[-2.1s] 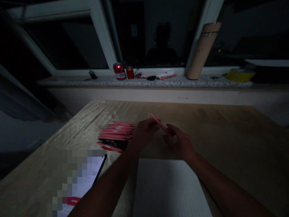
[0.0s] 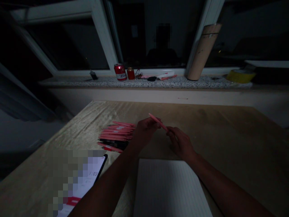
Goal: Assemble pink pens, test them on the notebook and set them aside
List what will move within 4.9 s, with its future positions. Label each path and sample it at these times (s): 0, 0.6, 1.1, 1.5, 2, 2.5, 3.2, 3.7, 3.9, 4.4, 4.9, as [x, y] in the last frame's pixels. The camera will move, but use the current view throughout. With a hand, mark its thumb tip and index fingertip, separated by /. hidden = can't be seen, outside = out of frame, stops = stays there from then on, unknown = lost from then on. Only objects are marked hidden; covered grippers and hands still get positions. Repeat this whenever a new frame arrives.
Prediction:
left hand: [160, 124]/[161, 123] [162, 125]/[163, 123] [158, 120]/[157, 120] [160, 122]/[156, 117] [161, 124]/[155, 117] [161, 123]/[159, 117] [160, 122]/[160, 122] [160, 121]/[159, 125] [160, 121]/[159, 125] [159, 121]/[161, 125] [158, 120]/[158, 125]
right hand: [170, 135]/[166, 130] [169, 136]/[166, 131] [169, 136]/[165, 132] [168, 137]/[165, 132] [168, 137]/[165, 132] [168, 137]/[165, 133] [167, 137]/[165, 132] [167, 137]/[165, 133] [168, 136]/[165, 132] [169, 136]/[164, 137] [169, 136]/[164, 132]

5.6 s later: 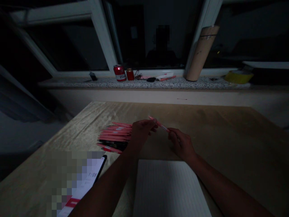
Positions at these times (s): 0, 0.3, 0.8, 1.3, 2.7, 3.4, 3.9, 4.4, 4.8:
pink pen: [163, 127] [163, 128] [167, 130] [169, 133] stops
left hand: [156, 120]/[158, 125] [157, 122]/[159, 127] [161, 131]/[160, 131] [165, 136]/[162, 134] [164, 136]/[160, 133] [163, 135]/[160, 132] stops
right hand: [171, 134]/[166, 131] [172, 134]/[167, 132] [183, 123]/[176, 127] [185, 127]/[175, 131] [190, 126]/[177, 131] [186, 126]/[177, 132] [185, 126]/[177, 132] stops

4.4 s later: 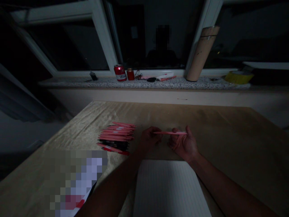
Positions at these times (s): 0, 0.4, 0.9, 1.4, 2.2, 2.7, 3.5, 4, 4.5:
pink pen: [170, 133] [170, 133] [170, 132] [170, 132] [161, 158] [161, 161] stops
left hand: [163, 136]/[160, 134] [161, 135]/[159, 134] [161, 136]/[159, 134] [163, 136]/[160, 135] [159, 135]/[158, 138] [160, 140]/[159, 143] [161, 138]/[159, 140] stops
right hand: [186, 126]/[177, 132] [186, 126]/[175, 131] [187, 125]/[175, 130] [188, 125]/[173, 131] [146, 161]/[153, 162] [148, 161]/[155, 164] stops

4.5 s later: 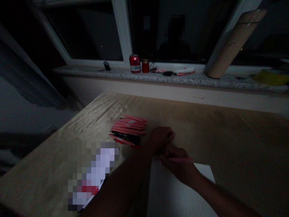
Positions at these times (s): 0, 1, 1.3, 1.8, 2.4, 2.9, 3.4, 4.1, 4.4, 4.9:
pink pen: [176, 160] [175, 160] [175, 159] [175, 160] [174, 160] [179, 155] [199, 138] [191, 130] [192, 130] [183, 143]
left hand: [174, 135]/[172, 136] [174, 135]/[172, 136] [174, 135]/[172, 136] [174, 135]/[172, 136] [174, 135]/[172, 136] [174, 137]/[172, 137] [182, 136]/[180, 140] [174, 128]/[173, 133] [174, 128]/[172, 132] [173, 129]/[172, 129]
right hand: [162, 159]/[169, 162] [160, 159]/[168, 163] [161, 157]/[168, 162] [161, 159]/[169, 163] [161, 159]/[169, 163] [165, 155]/[171, 158] [185, 136]/[187, 140] [210, 123]/[196, 130] [208, 123]/[195, 129] [183, 147]/[187, 149]

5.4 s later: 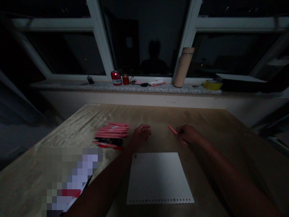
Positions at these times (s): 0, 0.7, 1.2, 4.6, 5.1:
pink pen: [177, 135] [184, 134] stops
right hand: [177, 136]/[179, 137] [182, 134]/[188, 140] [182, 134]/[186, 138] [156, 146]/[159, 152] [156, 145]/[160, 151]

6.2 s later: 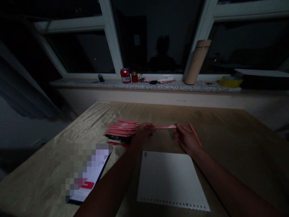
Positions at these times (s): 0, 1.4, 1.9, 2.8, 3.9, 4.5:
pink pen: [163, 128] [167, 128] [167, 128] [167, 128] [168, 128] [166, 133]
left hand: [155, 128]/[153, 128] [157, 130]/[156, 129] [157, 130]/[155, 128] [157, 131]/[157, 130] [157, 131]/[157, 130] [158, 134]/[159, 132]
right hand: [178, 125]/[175, 127] [180, 126]/[175, 126] [181, 126]/[175, 126] [180, 127]/[176, 126] [181, 126]/[176, 127] [169, 136]/[166, 134]

